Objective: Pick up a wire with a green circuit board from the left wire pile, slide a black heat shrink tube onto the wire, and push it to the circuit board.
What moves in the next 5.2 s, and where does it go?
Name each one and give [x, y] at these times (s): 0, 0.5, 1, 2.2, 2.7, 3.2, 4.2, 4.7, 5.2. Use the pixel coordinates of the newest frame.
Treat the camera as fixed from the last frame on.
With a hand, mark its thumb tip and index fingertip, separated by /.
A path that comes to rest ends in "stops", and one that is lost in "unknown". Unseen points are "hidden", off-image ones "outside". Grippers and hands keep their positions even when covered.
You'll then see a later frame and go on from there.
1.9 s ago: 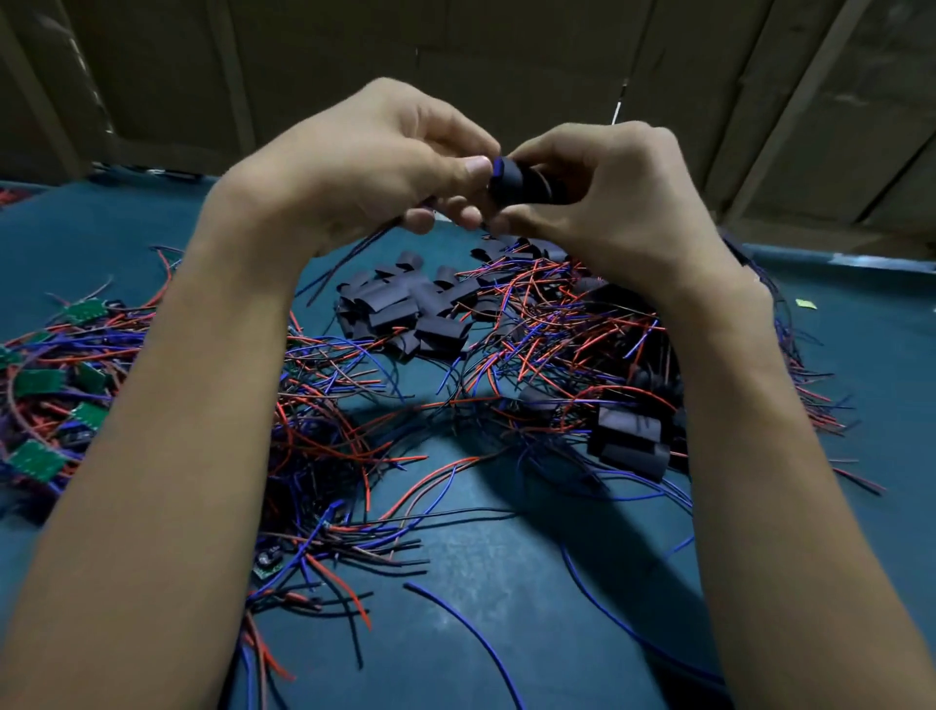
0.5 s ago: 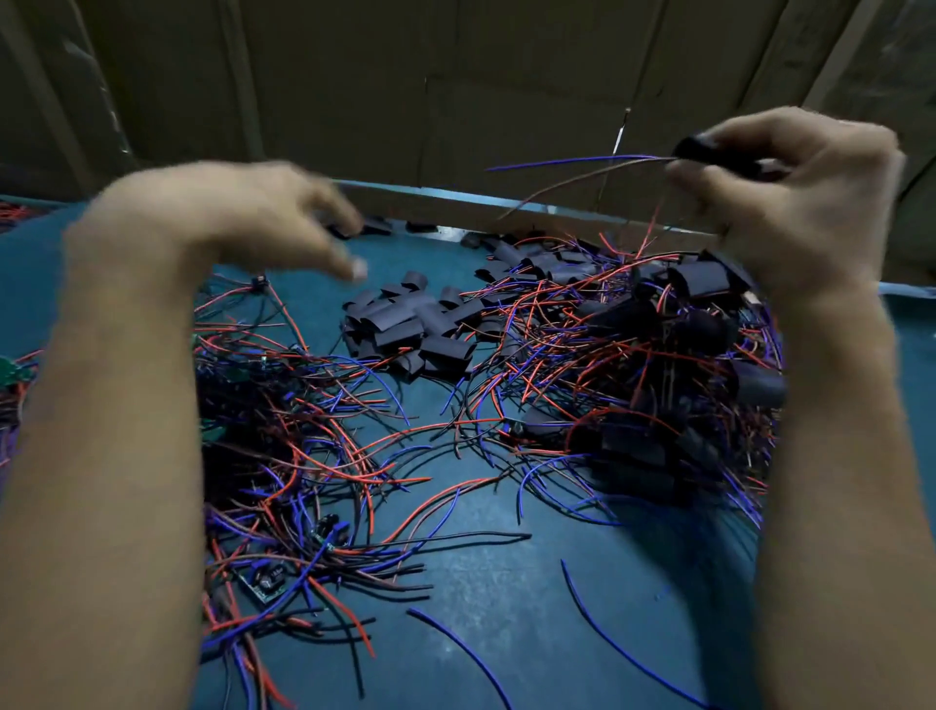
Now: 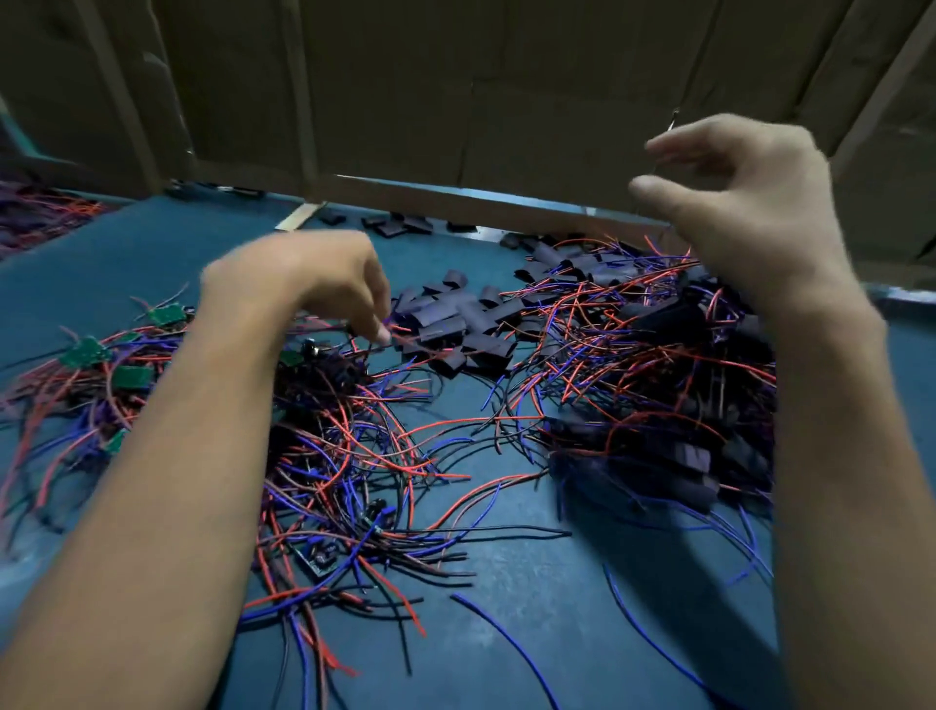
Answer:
wired green circuit board: hidden [425, 243] [526, 200] [565, 271] [648, 235] [638, 215] [601, 254] [563, 230] [576, 215]
black heat shrink tube: hidden hidden hidden [491, 346] [498, 357] [538, 218] [484, 175] [529, 221] [571, 200]
left hand: [389, 343]/[373, 332] [453, 215]/[452, 210] [449, 153]/[445, 62] [547, 140]/[525, 183] [500, 374]/[511, 347] [526, 212]/[548, 251] [469, 193]/[484, 176] [520, 259]/[542, 217] [552, 230]/[566, 170]
right hand: [638, 177]/[646, 147] [474, 307]/[471, 283] [507, 237]/[502, 221] [550, 269]/[526, 275] [623, 206]/[603, 236] [602, 191]/[590, 227] [574, 265]/[583, 276] [577, 230]/[558, 214] [591, 197]/[598, 214]

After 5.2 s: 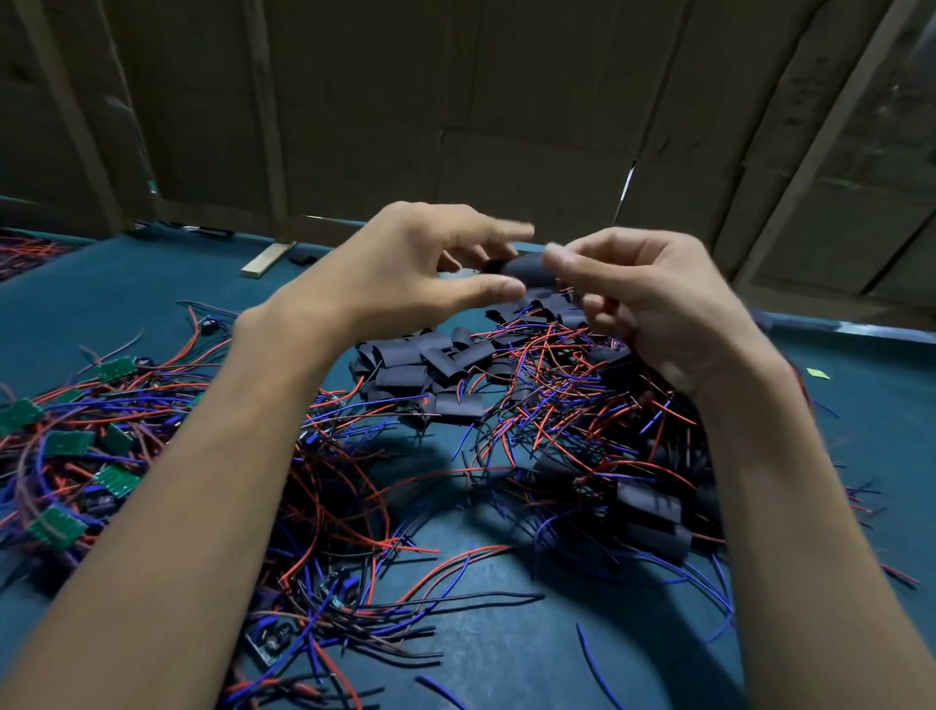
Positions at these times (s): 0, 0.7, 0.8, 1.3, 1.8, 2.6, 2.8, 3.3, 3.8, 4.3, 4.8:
wired green circuit board: hidden hidden hidden hidden [385, 438] [491, 318] [576, 284] [620, 261] [576, 291] [604, 339] [568, 333]
black heat shrink tube: hidden [385, 322] [373, 303] [372, 286] [370, 265] [378, 259] [389, 259] [434, 267] [437, 259] [442, 271] [441, 260]
left hand: [514, 285]/[528, 226] [402, 339]/[409, 310] [390, 321]/[400, 286] [364, 194]/[380, 230] [391, 265]/[406, 235] [399, 268]/[419, 224] [406, 270]/[428, 226] [435, 287]/[460, 234] [446, 267]/[468, 220] [451, 282]/[475, 238] [448, 273]/[473, 221]
right hand: [551, 254]/[559, 270] [491, 297]/[492, 294] [418, 378]/[421, 363] [496, 423]/[497, 418] [352, 451]/[399, 453] [475, 342]/[460, 335] [538, 266]/[526, 287] [589, 230]/[580, 265] [538, 273]/[534, 286] [536, 234]/[520, 259] [518, 244]/[506, 242]

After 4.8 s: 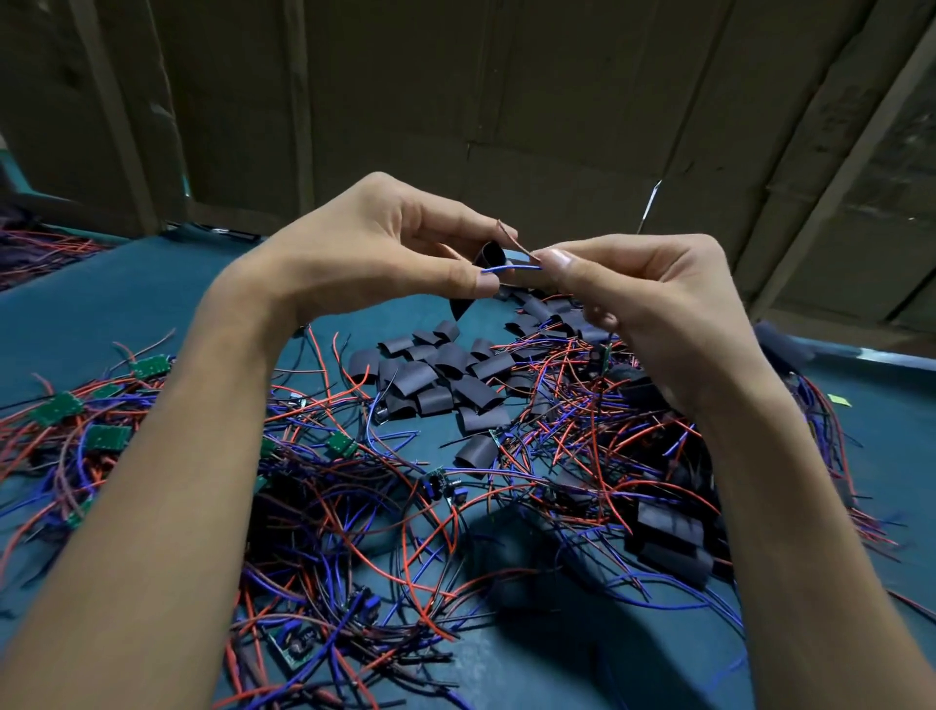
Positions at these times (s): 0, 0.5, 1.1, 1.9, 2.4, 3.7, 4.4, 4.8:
wired green circuit board: [600, 351] [598, 344] [607, 365] [553, 317] [539, 294] hidden hidden hidden
black heat shrink tube: [478, 275] [480, 276] [488, 281] [437, 254] [506, 288] hidden hidden hidden
wired green circuit board: hidden hidden [438, 485] [438, 485] [438, 485] [438, 485] [428, 482] [454, 406]
black heat shrink tube: hidden hidden hidden hidden hidden [521, 277] [630, 243] [642, 250]
left hand: [486, 288]/[510, 238] [487, 288]/[512, 243] [492, 315]/[520, 270] [450, 277]/[467, 252] [518, 303]/[537, 251] [514, 274]/[521, 297] [461, 499]/[429, 472] [474, 394]/[479, 394]
right hand: [555, 262]/[542, 259] [568, 238]/[559, 234] [541, 302]/[540, 318] [560, 331]/[559, 314] [552, 312]/[547, 288] [528, 295]/[524, 301] [614, 242]/[604, 266] [632, 255]/[618, 261]

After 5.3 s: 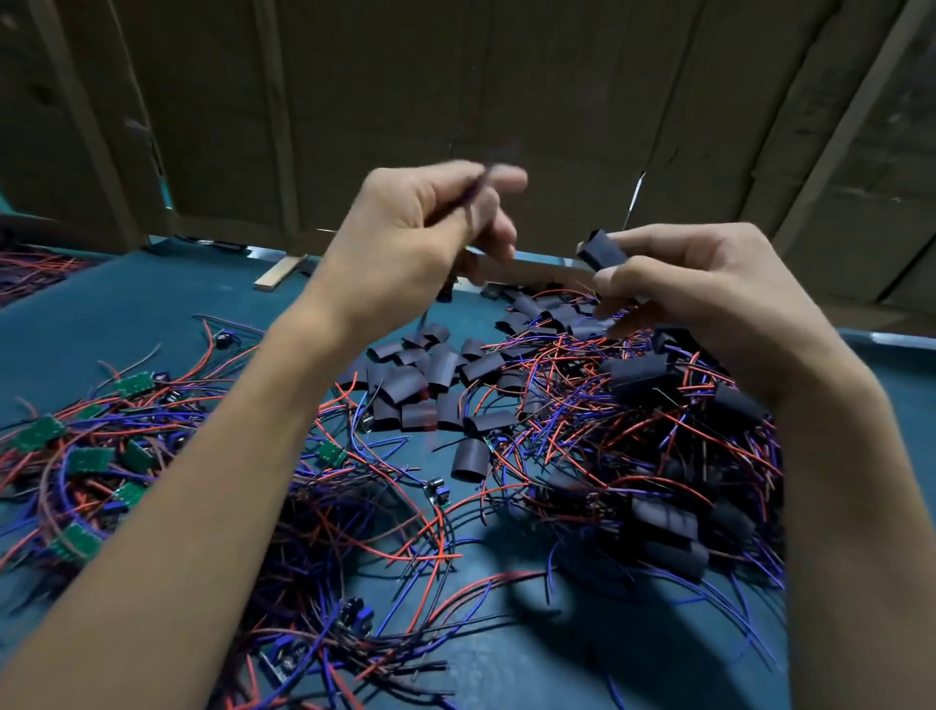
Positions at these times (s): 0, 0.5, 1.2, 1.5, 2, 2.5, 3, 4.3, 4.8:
wired green circuit board: [446, 285] [424, 267] [447, 284] [457, 268] [507, 283] [525, 266] [678, 234] hidden hidden
black heat shrink tube: [604, 256] [596, 292] [566, 280] [600, 271] [549, 293] [552, 276] [695, 241] hidden hidden
left hand: [488, 197]/[516, 196] [520, 214]/[500, 257] [496, 294]/[527, 262] [490, 296]/[494, 286] [503, 259]/[514, 277] [516, 252]/[520, 260] [440, 221]/[454, 222] [488, 321]/[450, 337] [482, 337]/[502, 343]
right hand: [599, 279]/[580, 269] [593, 326]/[587, 282] [567, 287]/[562, 273] [596, 277]/[594, 265] [549, 324]/[541, 277] [540, 300]/[535, 260] [662, 258]/[664, 234] [687, 292]/[634, 274] [704, 288]/[647, 282]

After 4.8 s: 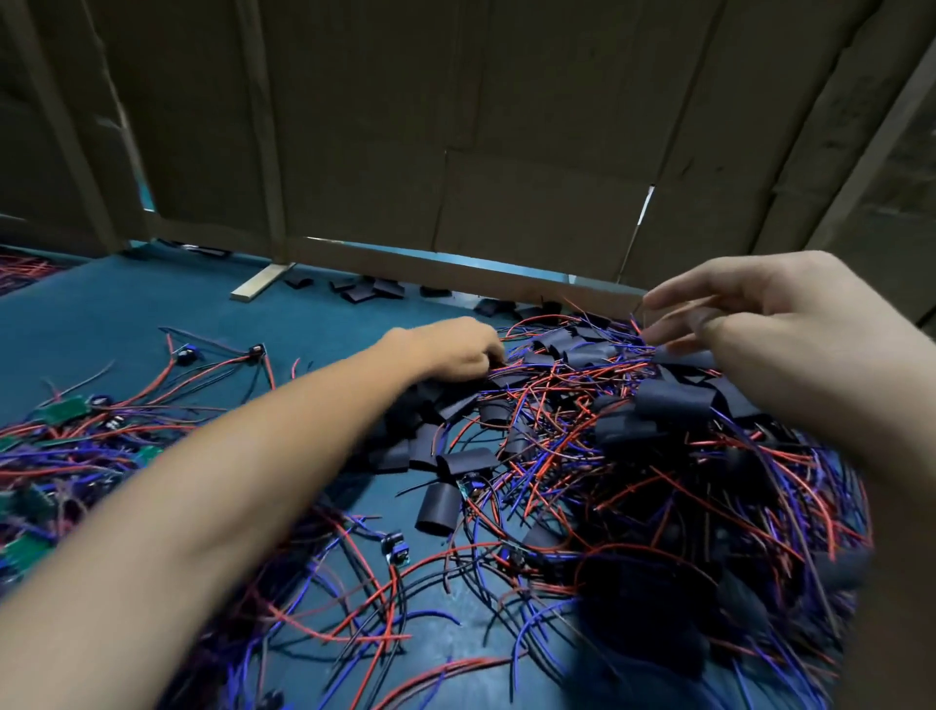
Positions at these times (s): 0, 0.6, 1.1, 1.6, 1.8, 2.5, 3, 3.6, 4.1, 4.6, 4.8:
wired green circuit board: hidden hidden [314, 407] [307, 393] [330, 395] [352, 410] [336, 414] [382, 434] [439, 299] [443, 299] [473, 319]
black heat shrink tube: hidden hidden hidden [462, 363] [523, 363] [520, 334] [512, 321] [567, 309] [643, 295] [536, 347] [495, 343]
left hand: [468, 360]/[490, 366] [294, 394]/[314, 340] [304, 402]/[302, 396] [402, 264]/[436, 225] [435, 277]/[454, 255] [490, 293]/[500, 295] [469, 311]/[488, 311] [472, 315]/[504, 260] [423, 323]/[473, 303] [438, 269]/[450, 328] [468, 281]/[458, 362]
right hand: [710, 328]/[641, 318] [457, 449]/[415, 434] [443, 460]/[437, 454] [469, 323]/[451, 342] [508, 317]/[506, 343] [481, 346]/[496, 295] [473, 343]/[504, 281] [515, 304]/[531, 303] [606, 271]/[601, 275] [515, 383]/[512, 309] [477, 372]/[467, 304]

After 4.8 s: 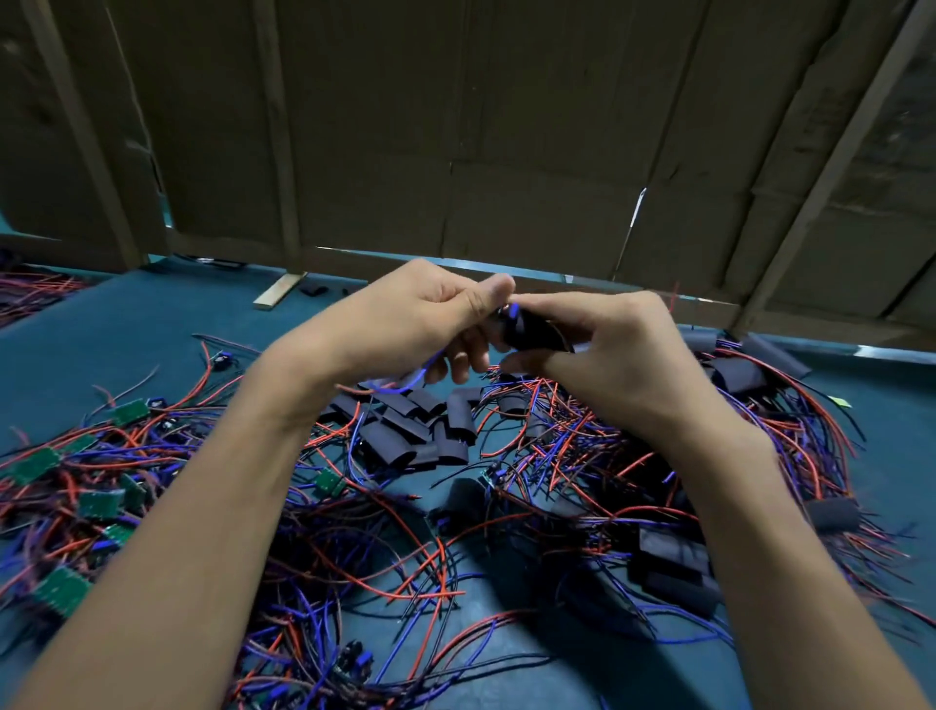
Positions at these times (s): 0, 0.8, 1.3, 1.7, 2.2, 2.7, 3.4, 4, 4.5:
wired green circuit board: [507, 313] [520, 316] [682, 344] hidden hidden hidden hidden hidden hidden
black heat shrink tube: [535, 331] [542, 318] [685, 345] [711, 357] hidden hidden hidden hidden hidden
wired green circuit board: [437, 521] [437, 521] [437, 521] [419, 506] [570, 319] [590, 345] [572, 327] [572, 366] [539, 393]
black heat shrink tube: hidden hidden [393, 427] [394, 425] [395, 422] [403, 348] [433, 308] [436, 289] [440, 321]
left hand: [505, 280]/[495, 351] [518, 277]/[462, 362] [381, 443]/[380, 407] [381, 425]/[401, 396] [380, 467]/[417, 415] [395, 360]/[413, 330] [475, 344]/[475, 318] [507, 334]/[464, 321] [479, 312]/[431, 343]
right hand: [511, 360]/[501, 301] [514, 341]/[512, 307] [678, 382]/[686, 338] [411, 520]/[432, 499] [566, 346]/[546, 313] [560, 341]/[535, 321] [531, 281]/[501, 305] [524, 290]/[511, 303] [495, 358]/[508, 317]

